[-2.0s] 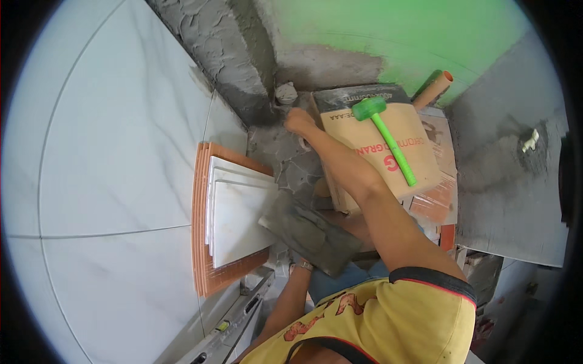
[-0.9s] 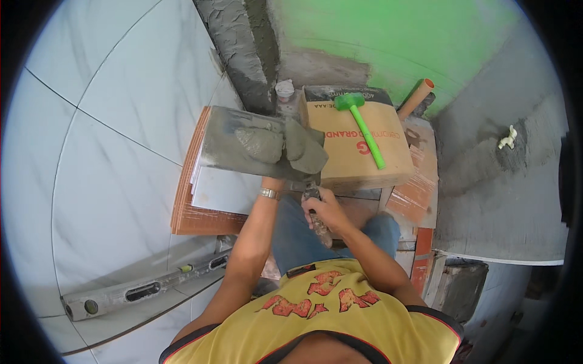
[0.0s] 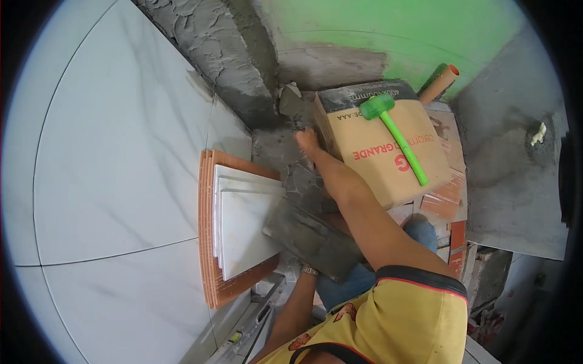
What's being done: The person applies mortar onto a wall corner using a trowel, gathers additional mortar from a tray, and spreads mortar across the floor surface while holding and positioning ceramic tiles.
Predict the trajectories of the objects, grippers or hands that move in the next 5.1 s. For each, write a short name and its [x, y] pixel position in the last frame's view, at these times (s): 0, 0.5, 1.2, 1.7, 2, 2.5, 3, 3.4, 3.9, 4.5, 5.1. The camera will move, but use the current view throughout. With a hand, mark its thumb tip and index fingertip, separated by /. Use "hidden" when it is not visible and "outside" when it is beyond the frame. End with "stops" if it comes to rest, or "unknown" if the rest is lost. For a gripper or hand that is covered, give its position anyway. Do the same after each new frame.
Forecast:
pointed masonry trowel: [293, 109] [281, 106] [301, 73] [293, 35] [383, 178] [338, 222] [357, 188] [305, 127] [295, 134] [285, 124] [274, 79]
rectangular plastering float: hidden hidden hidden hidden [276, 200] [271, 188] [277, 208] hidden hidden hidden hidden
right hand: [298, 132]/[299, 133] [289, 110]/[295, 111] [310, 84]/[313, 85] [299, 57]/[310, 65] [389, 213]/[389, 214] [343, 257]/[345, 256] [359, 230]/[358, 232] [302, 159]/[303, 159] [298, 152]/[299, 154] [293, 126]/[298, 125] [287, 93]/[294, 91]

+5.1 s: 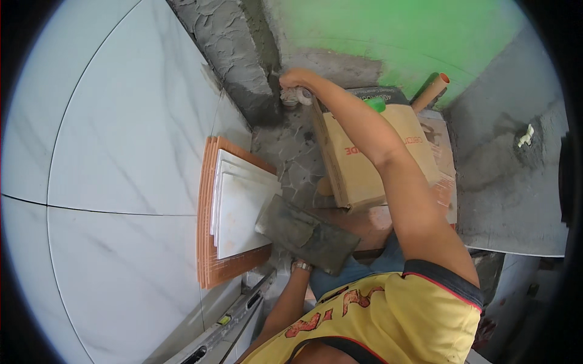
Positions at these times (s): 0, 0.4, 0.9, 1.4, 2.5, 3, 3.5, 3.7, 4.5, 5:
pointed masonry trowel: [276, 80] [275, 75] [271, 42] outside [472, 318] [465, 299] [479, 292] [490, 301] [475, 296] [476, 295]
right hand: [287, 93]/[294, 92] [283, 82]/[289, 83] [278, 49]/[287, 51] outside [476, 315]/[472, 315] [464, 304]/[458, 304] [477, 293]/[469, 298] [482, 297]/[476, 299] [471, 298]/[468, 299] [472, 295]/[472, 299]

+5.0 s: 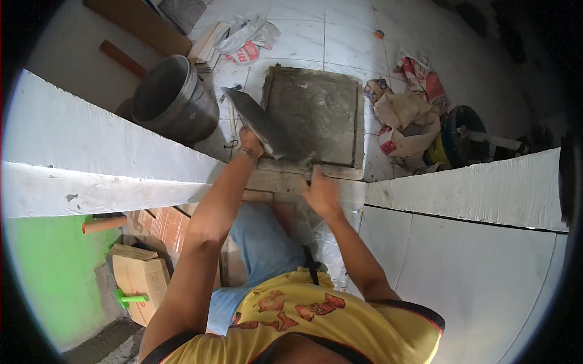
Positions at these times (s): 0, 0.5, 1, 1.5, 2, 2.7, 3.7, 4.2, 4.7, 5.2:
pointed masonry trowel: [308, 164] [325, 134] [316, 179] [357, 97] [312, 133] [347, 109] [318, 148] [295, 178] stops
rectangular plastering float: [259, 125] [260, 98] [235, 88] [271, 120] [277, 154] [257, 131] [232, 157] stops
notched tile with terracotta back: [167, 227] [167, 227] [167, 227] [167, 227] [167, 227] [167, 227] [167, 227] [167, 227] [179, 214] [166, 238]
left hand: [256, 117]/[264, 115] [255, 94]/[266, 86] [230, 86]/[241, 76] [263, 109]/[274, 110] [270, 146]/[272, 153] [270, 136]/[267, 138] [252, 217]/[256, 210] [203, 288]/[189, 284] [208, 294]/[195, 292] [203, 290]/[191, 286]
right hand: [300, 180]/[316, 168] [333, 162]/[315, 172] [308, 191]/[315, 190] [332, 138]/[337, 137] [316, 147]/[324, 136] [336, 140]/[340, 133] [324, 159]/[330, 150] [214, 227]/[212, 222] [203, 200]/[209, 199] [186, 218]/[185, 212]

